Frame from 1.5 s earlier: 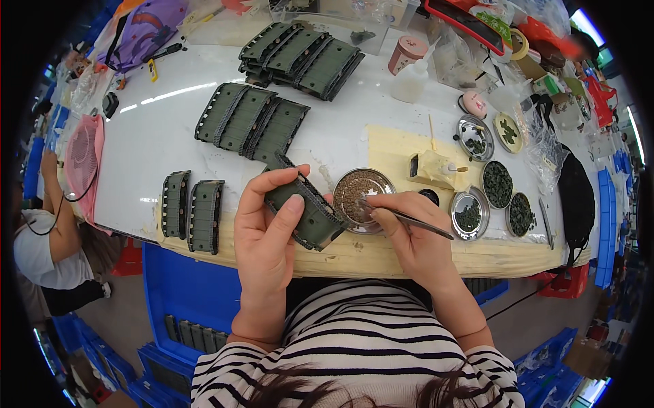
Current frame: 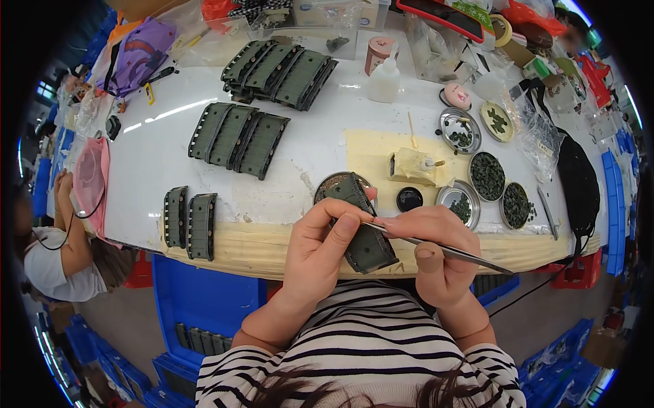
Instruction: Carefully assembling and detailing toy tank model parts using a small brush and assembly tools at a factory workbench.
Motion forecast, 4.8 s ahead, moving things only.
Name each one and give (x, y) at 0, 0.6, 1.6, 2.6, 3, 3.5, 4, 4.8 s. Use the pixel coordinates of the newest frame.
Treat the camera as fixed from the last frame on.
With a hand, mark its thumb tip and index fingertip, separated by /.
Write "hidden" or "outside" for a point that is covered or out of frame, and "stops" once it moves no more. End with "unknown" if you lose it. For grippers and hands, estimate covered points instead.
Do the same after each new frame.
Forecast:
green toy tank hull with tracks: (363, 230) (364, 229) (323, 201) (346, 201) stops
metal tweezers: (441, 248) (445, 248) (460, 226) (439, 275) (438, 274) (435, 276) (438, 273) (450, 259)
left hand: (351, 216)/(366, 217) (355, 219)/(371, 218) (320, 203)/(307, 160) (334, 198)/(328, 168) (337, 197)/(330, 169) (332, 193)/(336, 174) (335, 195)/(336, 173) (341, 195)/(334, 172)
right hand: (402, 245)/(393, 224) (408, 242)/(398, 226) (433, 209)/(430, 205) (403, 265)/(394, 249) (401, 264)/(394, 246) (395, 267)/(389, 244) (403, 265)/(393, 245) (420, 250)/(404, 234)

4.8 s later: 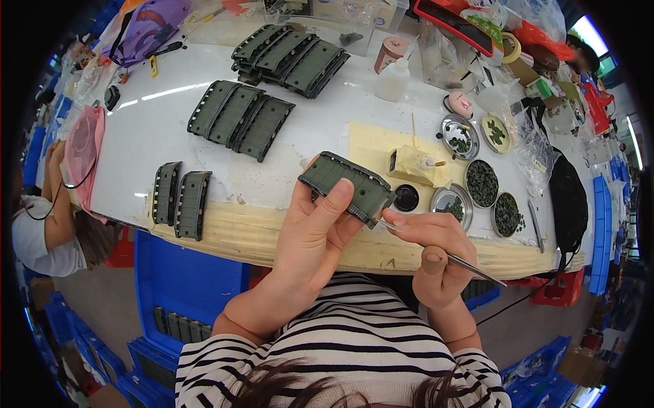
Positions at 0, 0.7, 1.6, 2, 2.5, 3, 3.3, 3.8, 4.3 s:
green toy tank hull with tracks: (347, 188) (345, 188) (351, 190) (346, 189) (345, 188) (357, 187) (361, 192) (358, 180) (359, 155)
metal tweezers: (446, 255) (441, 256) (436, 264) (435, 259) (430, 263) (417, 275) (433, 282) (461, 287) (453, 291)
left hand: (342, 184)/(334, 161) (344, 184)/(330, 160) (341, 181)/(341, 166) (340, 184)/(335, 165) (339, 185)/(335, 163) (338, 176)/(350, 154) (337, 177)/(353, 156) (298, 145)/(360, 153) (306, 129)/(365, 147)
right hand: (417, 244)/(402, 227) (410, 248)/(399, 226) (422, 265)/(401, 235) (425, 259)/(400, 232) (409, 259)/(396, 234) (382, 282)/(389, 249) (409, 292)/(411, 254) (459, 324)/(443, 257) (435, 319)/(426, 263)

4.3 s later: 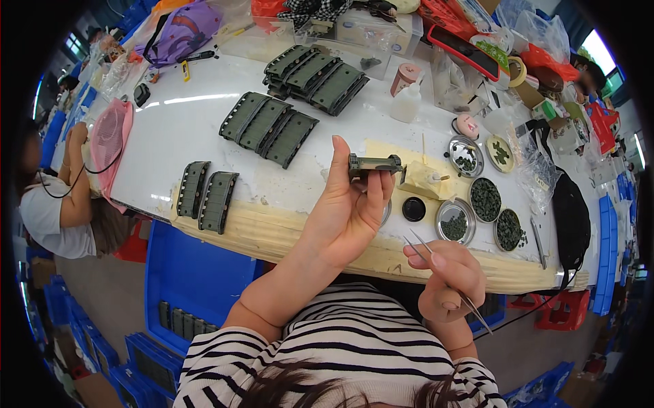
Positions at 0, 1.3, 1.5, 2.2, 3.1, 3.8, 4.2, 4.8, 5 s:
green toy tank hull with tracks: (374, 166) (383, 190) (380, 192) (373, 194) (376, 172) (378, 194) (400, 226) (401, 293) (402, 263)
metal tweezers: (452, 283) (439, 266) (438, 267) (435, 270) (451, 269) (463, 274) (476, 250) (502, 255) (528, 228)
left hand: (330, 141)/(379, 160) (332, 156)/(369, 177) (332, 159)/(367, 174) (329, 164)/(364, 176) (325, 147)/(381, 168) (318, 166)/(362, 175) (382, 244)/(353, 171) (380, 300)/(405, 267) (391, 279)/(407, 246)
right hand: (435, 309)/(428, 257) (421, 242)/(419, 219) (419, 245)/(417, 222) (401, 254)/(409, 232) (404, 258)/(420, 224) (419, 264)/(434, 236) (427, 257)/(468, 236) (504, 271)/(475, 234) (524, 197)/(522, 186)

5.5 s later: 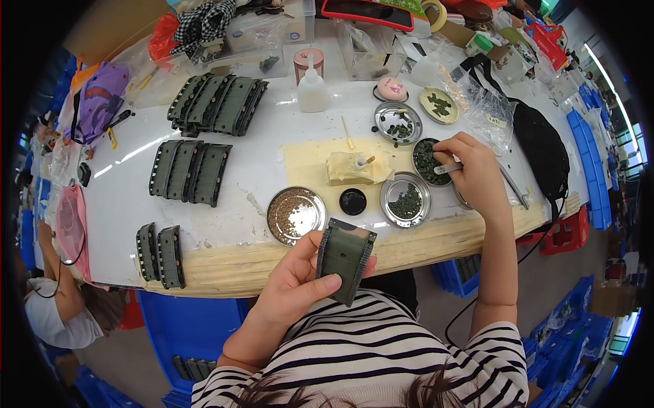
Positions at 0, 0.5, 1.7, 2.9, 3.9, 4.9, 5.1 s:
green toy tank hull with tracks: (343, 260) (329, 242) (319, 246) (339, 248) (342, 250) (333, 246) (334, 246)
metal tweezers: (449, 168) (470, 204) (423, 273) (403, 274) (409, 281) (483, 197) (480, 202)
left hand: (337, 278)/(348, 238) (331, 257)/(328, 219) (313, 258)/(321, 210) (335, 268)/(328, 237) (337, 268)/(331, 240) (335, 258)/(332, 222) (336, 257)/(332, 221)
right hand: (444, 156)/(441, 147) (429, 179)/(426, 169) (365, 257)/(360, 240) (375, 235)/(371, 214) (381, 241)/(370, 218) (480, 192)/(481, 184) (477, 187)/(480, 183)

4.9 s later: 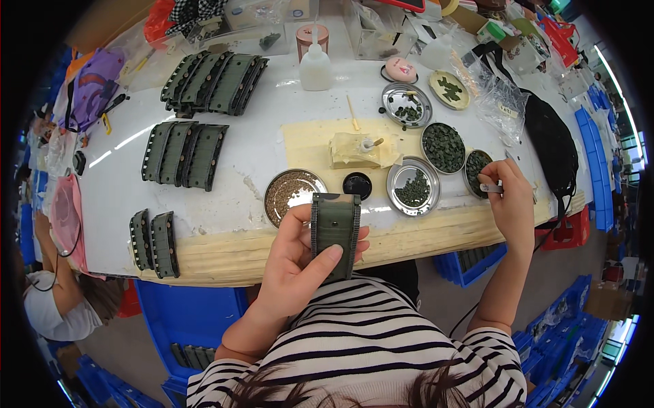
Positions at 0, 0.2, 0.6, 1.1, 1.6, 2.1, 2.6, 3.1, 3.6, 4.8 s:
green toy tank hull with tracks: (335, 235) (336, 234) (337, 234) (330, 231) (321, 212) (329, 214) (343, 233) (341, 234) (344, 233) (327, 245)
metal tweezers: (492, 188) (489, 193) (504, 193) (454, 232) (414, 258) (382, 294) (405, 261) (402, 273) (417, 268) (423, 253)
left hand: (337, 248)/(334, 208) (337, 247)/(334, 207) (339, 250)/(336, 206) (340, 249)/(343, 214) (328, 232)/(339, 231) (326, 234)/(336, 236) (350, 248)/(333, 186) (348, 246)/(332, 187) (346, 250)/(334, 188) (278, 221)/(350, 206)
right hand: (488, 183)/(490, 174) (487, 177)/(490, 173) (498, 173)/(497, 163) (391, 220)/(389, 207) (348, 244)/(343, 229) (357, 245)/(348, 237) (354, 213)/(357, 201) (361, 229)/(351, 208) (362, 232)/(353, 209) (377, 219)/(360, 206)

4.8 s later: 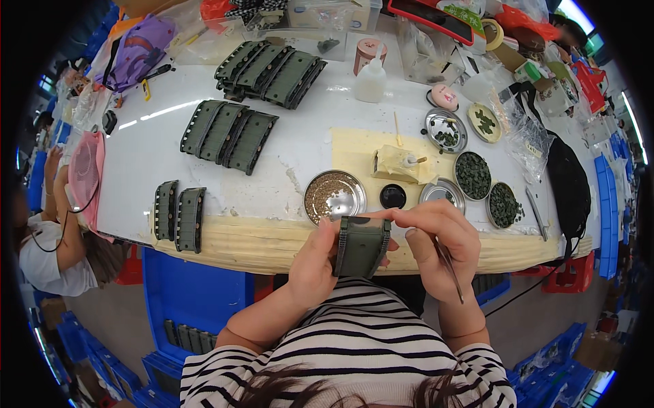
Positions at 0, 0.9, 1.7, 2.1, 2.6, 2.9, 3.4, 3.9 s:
metal tweezers: (448, 265) (433, 293) (445, 195) (473, 241) (469, 234) (467, 233) (480, 218) (473, 226)
thin wooden glue applicator stick: (420, 160) (420, 160) (420, 159) (407, 199) (398, 206) (396, 204) (414, 194) (427, 169)
left hand: (321, 215)/(386, 214) (316, 219)/(377, 209) (333, 205)/(371, 214) (340, 211)/(382, 221) (340, 212)/(383, 224) (341, 212)/(384, 225) (338, 213)/(382, 224) (335, 210)/(377, 215)
right hand: (411, 229)/(400, 214) (393, 249)/(391, 222) (424, 168)/(428, 152) (425, 201)/(422, 187) (427, 198)/(414, 194) (426, 199)/(413, 194) (440, 184)/(431, 178) (439, 173)/(443, 170)

